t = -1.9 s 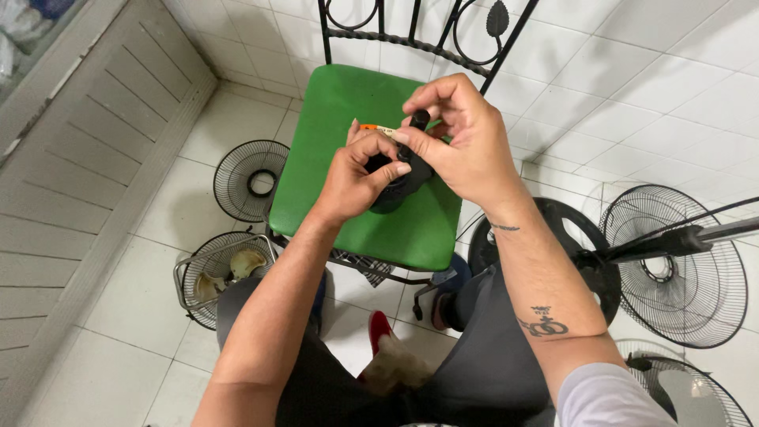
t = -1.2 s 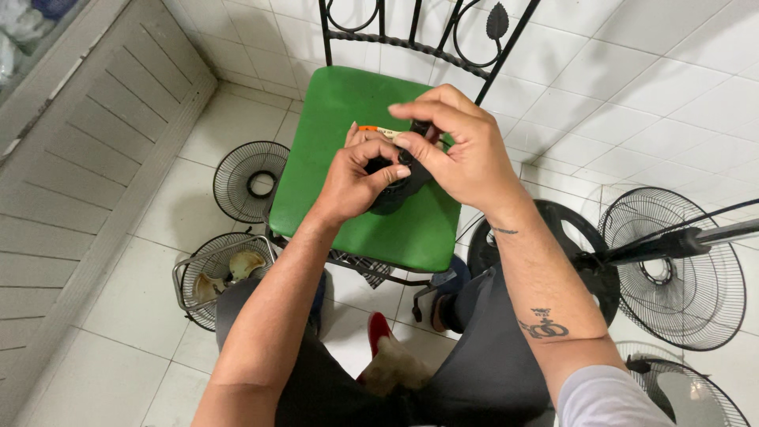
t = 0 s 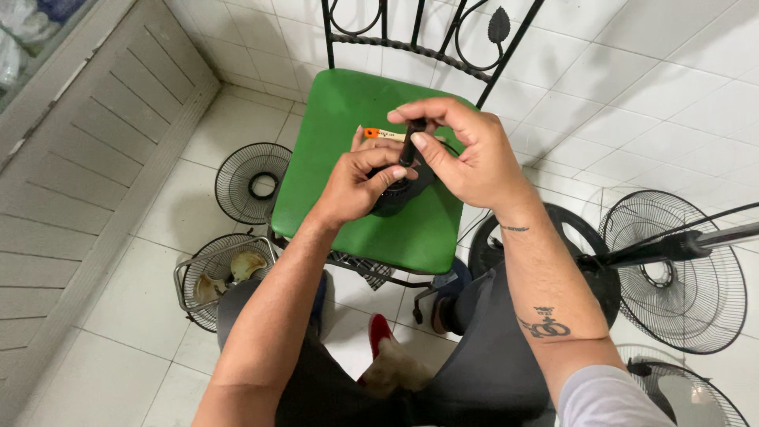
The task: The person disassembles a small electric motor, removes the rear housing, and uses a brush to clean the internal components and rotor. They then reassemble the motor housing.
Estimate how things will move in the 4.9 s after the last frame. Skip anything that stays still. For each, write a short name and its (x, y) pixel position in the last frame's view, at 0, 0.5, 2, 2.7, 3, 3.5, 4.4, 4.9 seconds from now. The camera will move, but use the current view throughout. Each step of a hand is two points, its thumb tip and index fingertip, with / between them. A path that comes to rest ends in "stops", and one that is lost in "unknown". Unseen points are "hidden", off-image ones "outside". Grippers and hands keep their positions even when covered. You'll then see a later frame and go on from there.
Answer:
black-handled screwdriver: (412, 141) (408, 136) (417, 154) (418, 153) (418, 150) (415, 157) (422, 154) (430, 150)
left hand: (405, 174)/(408, 173) (412, 177)/(399, 167) (372, 172)/(390, 142) (378, 173)/(386, 144) (378, 166)/(385, 150) (386, 174)/(384, 145) (384, 144)/(395, 120) (382, 147)/(393, 128)
right hand: (420, 142)/(410, 117) (408, 146)/(403, 114) (409, 163)/(410, 152) (404, 163)/(406, 145) (409, 160)/(408, 147) (413, 168)/(411, 148) (411, 162)/(407, 148) (413, 158)/(414, 150)

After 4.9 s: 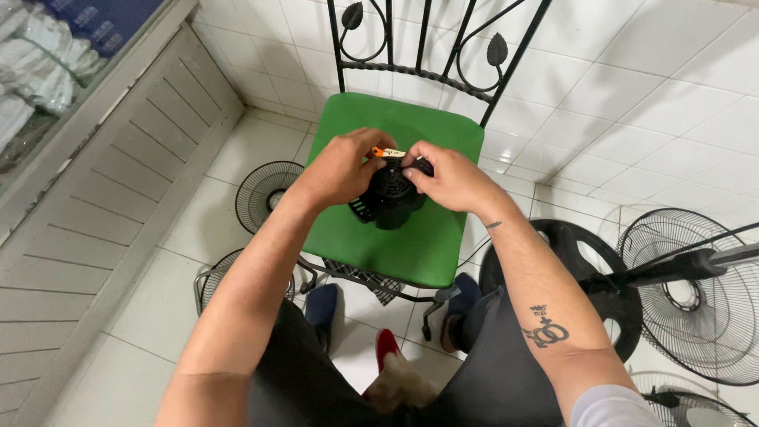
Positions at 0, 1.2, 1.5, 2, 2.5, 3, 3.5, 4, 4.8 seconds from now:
black-handled screwdriver: (423, 167) (411, 171) (413, 172) (409, 169) (422, 152) (366, 157) (418, 136) (440, 134) (413, 176)
left hand: (378, 164)/(389, 147) (388, 162)/(392, 153) (379, 168)/(391, 154) (378, 162)/(390, 148) (335, 140)/(325, 128) (338, 155)/(355, 148) (374, 179)/(374, 172) (367, 195)/(373, 166) (382, 173)/(366, 165)
right hand: (407, 175)/(409, 168) (404, 178)/(411, 165) (408, 183)/(403, 167) (399, 175)/(409, 165) (406, 150)/(415, 144) (341, 161)/(344, 152) (396, 134)/(402, 134) (424, 127)/(423, 135) (397, 190)/(404, 185)

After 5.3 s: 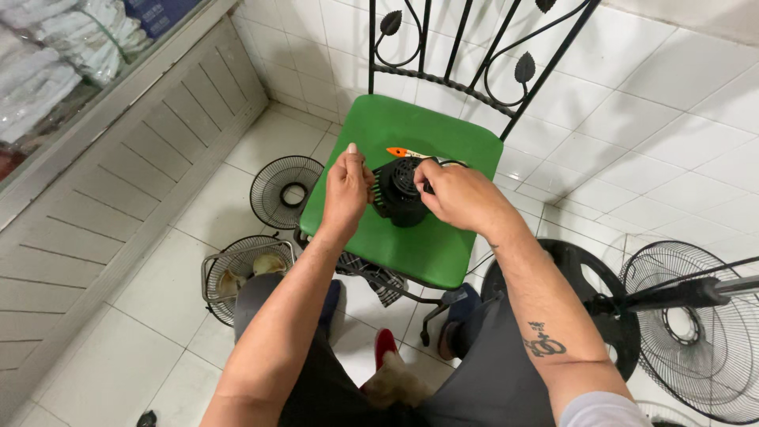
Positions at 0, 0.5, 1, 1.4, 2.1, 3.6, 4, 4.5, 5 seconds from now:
black-handled screwdriver: (428, 186) (429, 182) (423, 183) (424, 187) (432, 181) (459, 129) (458, 175) (454, 183) (452, 185)
left hand: (352, 148)/(366, 166) (342, 147)/(359, 165) (343, 148)/(359, 166) (342, 149)/(359, 168) (340, 145)/(357, 164) (339, 149)/(347, 174) (374, 171)/(378, 203) (358, 173)/(365, 200) (368, 170)/(371, 195)
right hand: (423, 193)/(424, 182) (419, 188)/(422, 175) (410, 183)/(421, 176) (415, 194)/(414, 179) (412, 187)/(424, 180) (428, 125)/(441, 124) (440, 171)/(440, 174) (429, 193)/(432, 158) (415, 227)/(415, 153)

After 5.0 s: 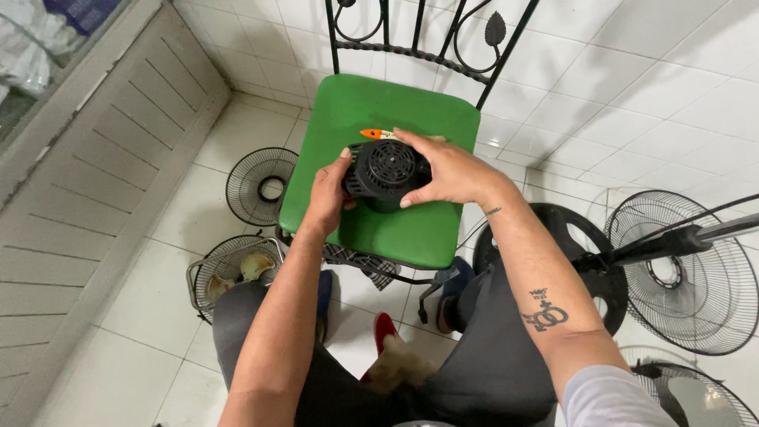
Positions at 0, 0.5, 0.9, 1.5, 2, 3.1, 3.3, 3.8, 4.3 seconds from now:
black electric fan motor: (384, 192) (382, 184) (383, 178) (382, 176) (387, 148) (377, 152) stops
black vented motor rear cover: (388, 165) (386, 152) (387, 143) (381, 141) (398, 113) (401, 123) stops
left hand: (346, 150)/(353, 176) (329, 146)/(351, 173) (336, 147)/(350, 157) (396, 202)/(362, 164) (406, 179)/(355, 133) (384, 178)/(352, 138) stops
right hand: (404, 207)/(395, 126) (402, 196)/(402, 130) (405, 179)/(408, 120) (396, 180)/(404, 120) (405, 123)/(413, 138) (400, 127)/(408, 139) stops

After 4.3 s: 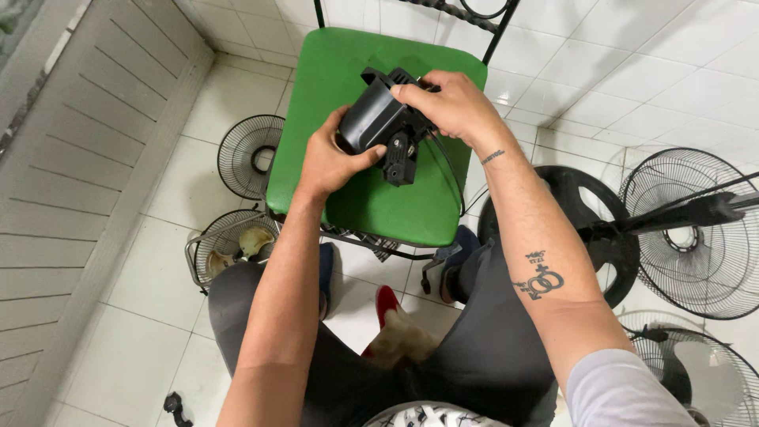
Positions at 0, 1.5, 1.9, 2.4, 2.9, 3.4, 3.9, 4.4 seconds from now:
black electric fan motor: (375, 122) (384, 118) (386, 117) (389, 111) (384, 116) (389, 125) stops
black vented motor rear cover: (400, 82) (406, 77) (410, 75) (416, 68) (417, 79) (431, 92) stops
left hand: (381, 152)/(351, 106) (391, 156)/(341, 101) (390, 155)/(334, 99) (396, 153)/(334, 92) (387, 161)/(332, 94) (395, 172)/(346, 100) (393, 169)/(344, 98) (387, 170)/(345, 100)
right hand: (399, 91)/(414, 97) (424, 101)/(427, 88) (431, 102)/(429, 87) (441, 96)/(439, 85) (439, 84)/(429, 69) (421, 128)/(426, 70) (421, 127)/(424, 70) (421, 122)/(416, 78)

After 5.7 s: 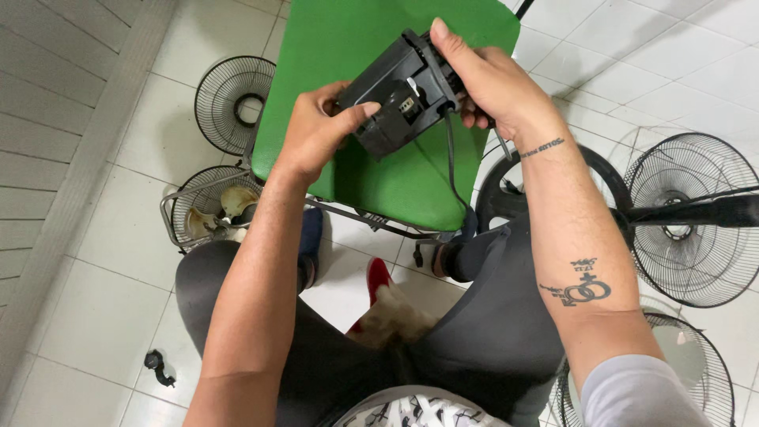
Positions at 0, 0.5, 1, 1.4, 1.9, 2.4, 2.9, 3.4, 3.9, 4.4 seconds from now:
black electric fan motor: (388, 101) (385, 97) (391, 102) (382, 93) (396, 110) (390, 107) (387, 103) (382, 86) (367, 99) (376, 108)
black vented motor rear cover: (436, 65) (425, 56) (427, 54) (425, 62) (451, 88) (453, 105) (466, 86) (473, 71) (446, 81) (437, 66)
black-handled screwdriver: (495, 128) (478, 77) (461, 70) (449, 67) (462, 73) (476, 79) (491, 76) (498, 82) hidden hidden
left hand: (375, 109)/(369, 92) (360, 98)/(362, 107) (340, 73)/(338, 133) (363, 89)/(347, 104) (395, 143)/(371, 97) (378, 138)/(373, 95) (378, 134)/(371, 97) (385, 128)/(356, 75) (379, 148)/(320, 79) (371, 154)/(339, 78)
right hand: (442, 28)/(445, 94) (440, 69)/(445, 31) (423, 62)/(421, 35) (414, 58)/(421, 41) (440, 103)/(424, 47) (444, 97)/(427, 51) (455, 104)/(443, 40) (435, 118)/(482, 22) (426, 129)/(450, 58) (423, 160)/(445, 83)

